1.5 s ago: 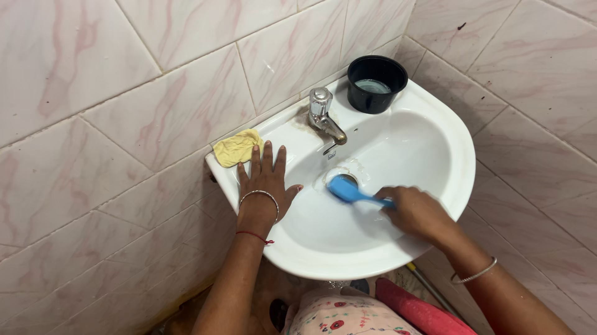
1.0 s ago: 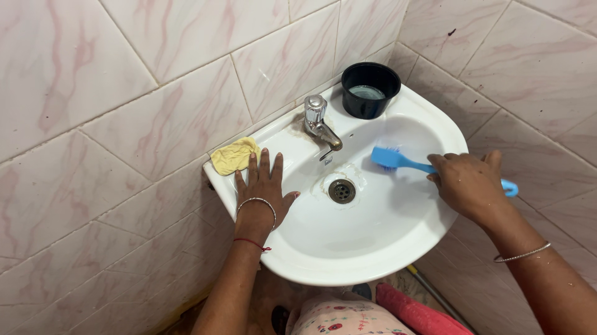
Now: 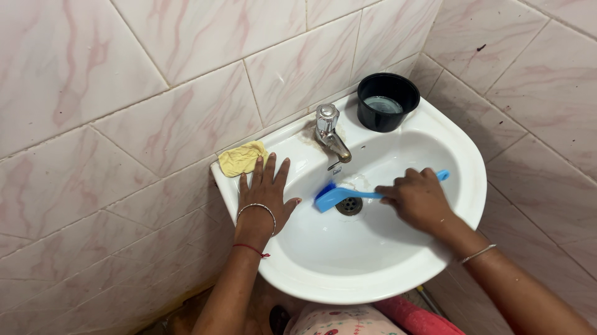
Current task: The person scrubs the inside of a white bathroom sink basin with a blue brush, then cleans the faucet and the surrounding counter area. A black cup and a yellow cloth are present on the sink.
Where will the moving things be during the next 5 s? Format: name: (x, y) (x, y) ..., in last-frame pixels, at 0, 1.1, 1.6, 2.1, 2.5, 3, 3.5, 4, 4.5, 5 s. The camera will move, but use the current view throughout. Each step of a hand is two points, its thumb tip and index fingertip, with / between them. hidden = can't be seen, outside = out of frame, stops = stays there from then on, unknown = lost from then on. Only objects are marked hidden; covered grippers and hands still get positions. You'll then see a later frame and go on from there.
blue scrub brush: (381, 195) (386, 189) (386, 187) (391, 183) (380, 194) (383, 193) (371, 200) (370, 217) (402, 186) (400, 188)
left hand: (298, 200)/(285, 159) (299, 200)/(286, 159) (291, 194)/(287, 164) (293, 191)/(292, 165) stops
right hand: (387, 198)/(382, 190) (389, 196)/(383, 188) (390, 191)/(383, 183) (396, 188)/(390, 181) (386, 196)/(381, 190) (388, 198)/(383, 192) (377, 205)/(368, 199) (373, 221)/(368, 216) (404, 192)/(400, 192) (402, 195)/(395, 189)

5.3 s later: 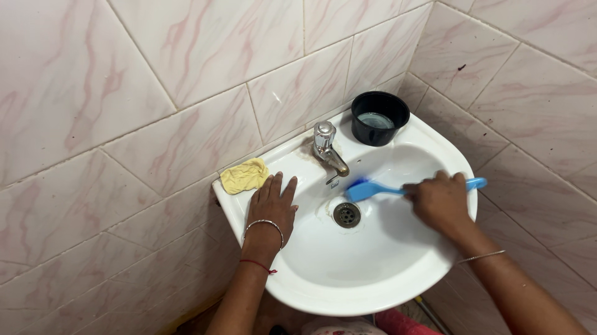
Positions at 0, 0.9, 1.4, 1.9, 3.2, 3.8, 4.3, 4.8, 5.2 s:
blue scrub brush: (412, 191) (378, 209) (376, 208) (378, 199) (420, 173) (415, 174) (395, 212) (383, 216) (415, 188)
right hand: (407, 197)/(404, 192) (376, 211)/(372, 206) (377, 211)/(372, 207) (381, 203)/(374, 196) (412, 179)/(409, 178) (409, 179)/(406, 179) (386, 214)/(386, 215) (374, 218)/(375, 217) (417, 192)/(422, 192)

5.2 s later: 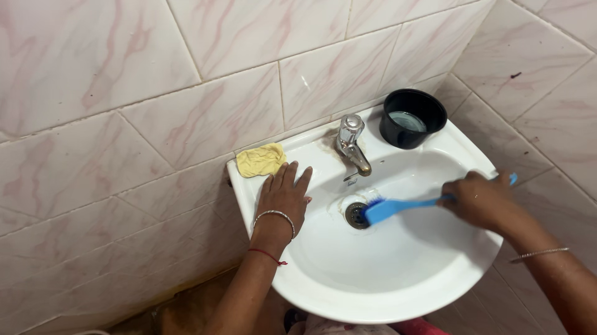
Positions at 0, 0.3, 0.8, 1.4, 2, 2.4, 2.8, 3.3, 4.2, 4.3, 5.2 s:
blue scrub brush: (438, 200) (441, 183) (445, 186) (446, 183) (441, 187) (436, 188) (388, 207) (394, 202) (429, 192) (394, 205) (439, 185)
right hand: (440, 204)/(445, 205) (440, 187)/(445, 185) (437, 190)/(444, 187) (437, 184)/(445, 183) (432, 190)/(439, 189) (430, 192)/(439, 192) (392, 210)/(399, 211) (392, 204)/(399, 201) (421, 197)/(430, 196) (394, 208)/(402, 207) (429, 189)/(443, 187)

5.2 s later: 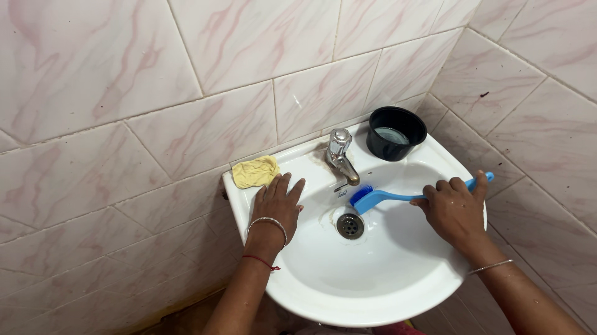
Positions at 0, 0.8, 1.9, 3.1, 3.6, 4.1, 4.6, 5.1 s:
blue scrub brush: (421, 197) (367, 213) (374, 222) (393, 251) (416, 207) (427, 202) (437, 203) (429, 202)
right hand: (411, 201)/(424, 199) (366, 217)/(377, 213) (370, 227)/(384, 226) (390, 255)/(388, 247) (413, 210)/(407, 205) (422, 206)/(418, 202) (431, 206)/(425, 200) (424, 206)/(419, 201)

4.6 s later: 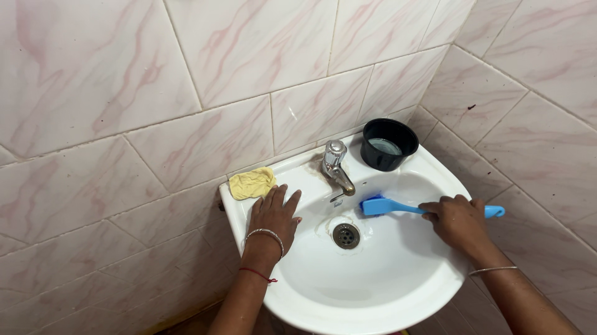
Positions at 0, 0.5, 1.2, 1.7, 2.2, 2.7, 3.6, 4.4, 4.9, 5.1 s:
blue scrub brush: (430, 211) (422, 211) (424, 209) (430, 210) (421, 210) (395, 222) (398, 216) (383, 223) (372, 228) (418, 209)
right hand: (424, 215)/(419, 209) (417, 215)/(412, 210) (418, 213)/(412, 207) (423, 212)/(417, 208) (417, 215)/(409, 210) (397, 227)/(388, 222) (398, 220)/(390, 221) (383, 227)/(383, 227) (372, 230)/(372, 228) (411, 211)/(410, 213)

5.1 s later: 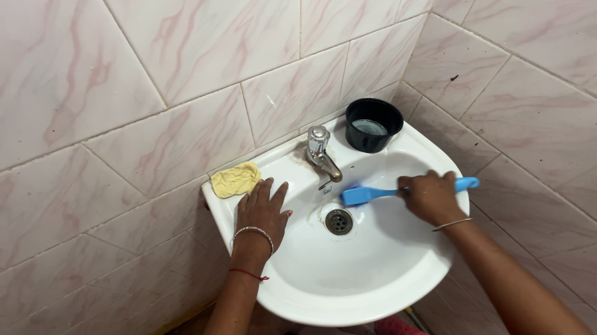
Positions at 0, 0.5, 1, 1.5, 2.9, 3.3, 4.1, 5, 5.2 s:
blue scrub brush: (408, 191) (367, 228) (299, 257) (323, 233) (347, 236) (356, 232) (363, 231) (297, 256) (306, 255)
left hand: (289, 213)/(284, 184) (315, 232)/(307, 208) (303, 269)/(302, 247) (325, 237)/(332, 224) (352, 237)/(353, 231) (360, 239)/(363, 230) (370, 238)/(373, 228) (307, 264)/(314, 253) (319, 262)/(326, 250)
right hand: (400, 193)/(400, 195) (380, 237)/(361, 214) (405, 216)/(408, 204) (412, 210)/(414, 207) (424, 197)/(426, 199) (423, 199)/(426, 201) (424, 202)/(426, 203) (424, 200)/(426, 202) (418, 205)/(419, 202)

